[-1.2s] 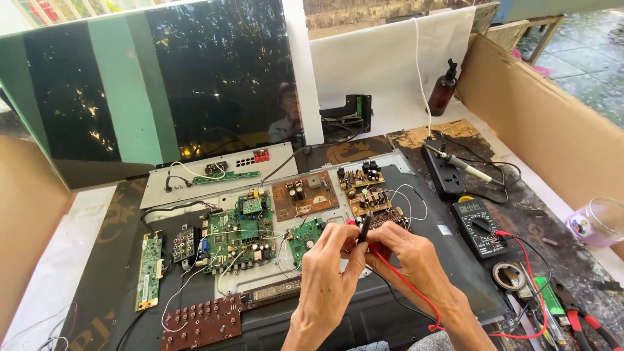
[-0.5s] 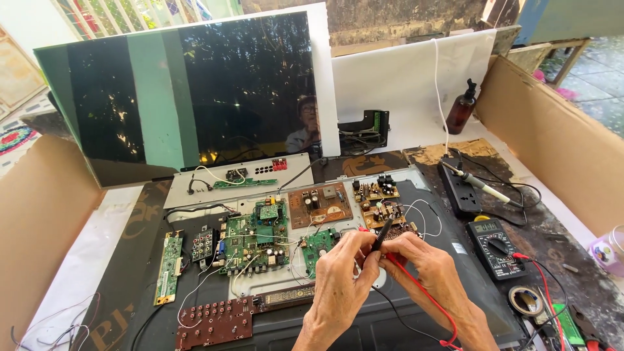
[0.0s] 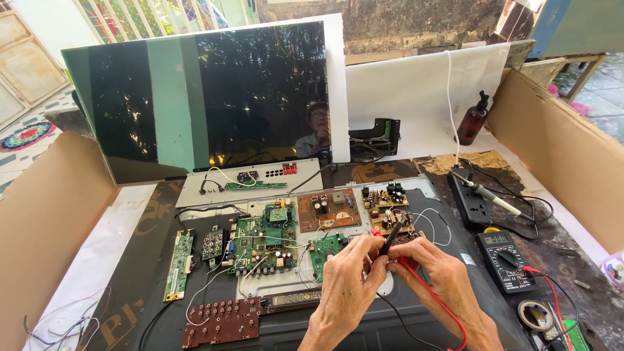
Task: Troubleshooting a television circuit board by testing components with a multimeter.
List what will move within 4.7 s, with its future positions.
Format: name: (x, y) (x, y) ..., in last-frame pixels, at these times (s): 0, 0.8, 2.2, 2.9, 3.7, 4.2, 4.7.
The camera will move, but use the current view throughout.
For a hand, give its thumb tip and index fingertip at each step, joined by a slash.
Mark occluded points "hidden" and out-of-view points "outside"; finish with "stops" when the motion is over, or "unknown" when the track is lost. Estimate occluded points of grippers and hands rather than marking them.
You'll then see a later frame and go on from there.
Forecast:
right hand: (390, 268)/(388, 256) (393, 266)/(393, 259) (391, 265)/(393, 260) (393, 268)/(395, 263) (396, 272)/(395, 265) (404, 270)/(391, 265) (402, 279)/(396, 269)

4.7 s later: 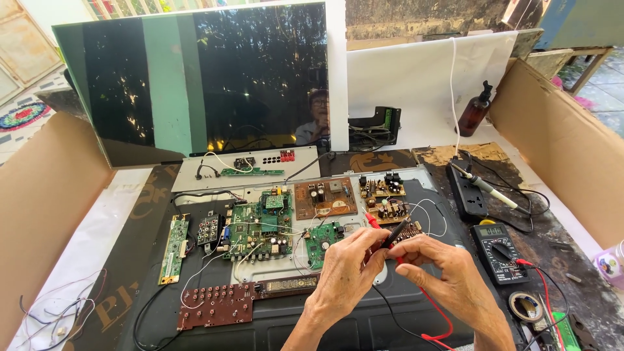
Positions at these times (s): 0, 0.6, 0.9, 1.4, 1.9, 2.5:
black multimeter probe: (392, 237) (377, 224) (364, 221) (371, 228) (372, 236) (379, 242)
red multimeter probe: (382, 234) (394, 213) (400, 203) (382, 216) (386, 218) (406, 210)
left hand: (383, 251)/(389, 236) (373, 239)/(376, 222) (365, 235)/(362, 218) (369, 241)/(368, 228) (373, 243)/(374, 229) (380, 253)/(383, 233)
right hand: (398, 268)/(392, 257) (409, 245)/(403, 237) (418, 237)/(413, 232) (403, 245)/(395, 242) (405, 246)/(395, 241) (427, 245)/(417, 233)

